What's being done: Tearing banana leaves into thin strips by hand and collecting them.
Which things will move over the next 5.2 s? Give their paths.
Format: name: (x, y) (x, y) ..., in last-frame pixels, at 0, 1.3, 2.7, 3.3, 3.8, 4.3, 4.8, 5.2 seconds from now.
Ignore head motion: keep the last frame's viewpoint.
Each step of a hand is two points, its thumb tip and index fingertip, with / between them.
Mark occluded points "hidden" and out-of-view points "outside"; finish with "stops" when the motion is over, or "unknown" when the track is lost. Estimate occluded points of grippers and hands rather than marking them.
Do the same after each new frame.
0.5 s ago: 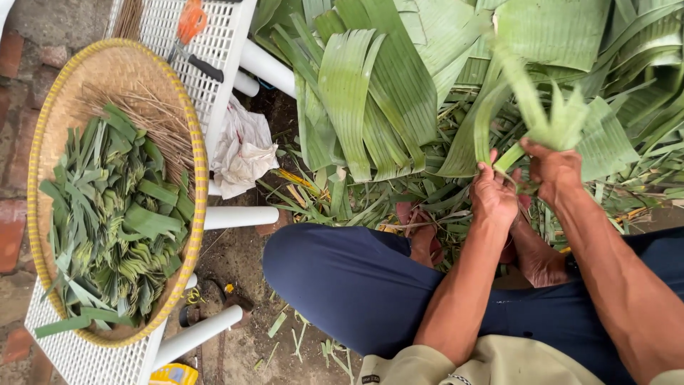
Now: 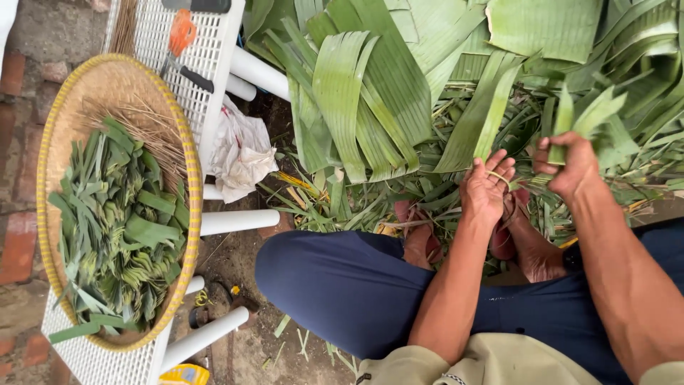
bundle of banana leaf strips: (575, 128) (615, 113) (357, 128) (337, 126) (324, 135) (318, 129) (334, 133) (330, 133)
long narrow banana leaf strip: (495, 112) (473, 87) hidden hidden hidden hidden hidden hidden
left hand: (477, 157)/(499, 154) (446, 169)/(464, 159) (346, 124)/(375, 117) (294, 133)/(344, 105) (287, 145)/(330, 115) (287, 132)/(321, 112) (292, 131)/(328, 117) (285, 139)/(327, 117)
right hand: (554, 139)/(562, 136) (590, 101)/(594, 108) (403, 179)/(407, 186) (399, 217)/(396, 166) (398, 205)/(382, 168) (381, 198)/(378, 161) (379, 210)/(374, 185) (371, 210)/(369, 184)

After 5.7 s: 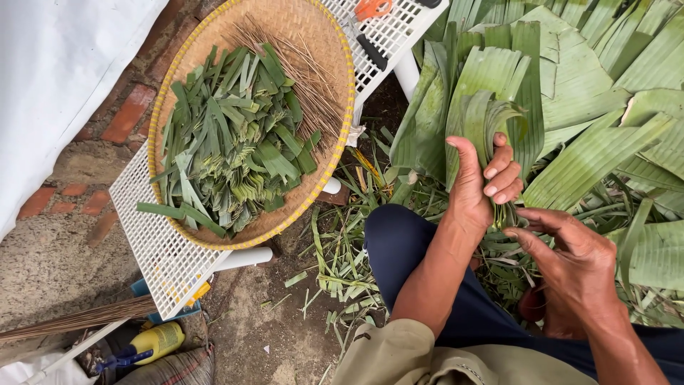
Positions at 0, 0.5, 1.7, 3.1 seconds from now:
bundle of banana leaf strips: (488, 153) (491, 152) (489, 150) (470, 155)
left hand: (449, 140)/(502, 144) (452, 142)/(506, 144) (451, 140)/(503, 142) (475, 142)/(495, 151)
right hand: (511, 238)/(521, 215) (516, 238)/(518, 213) (521, 234)/(529, 216) (497, 169)/(508, 152)

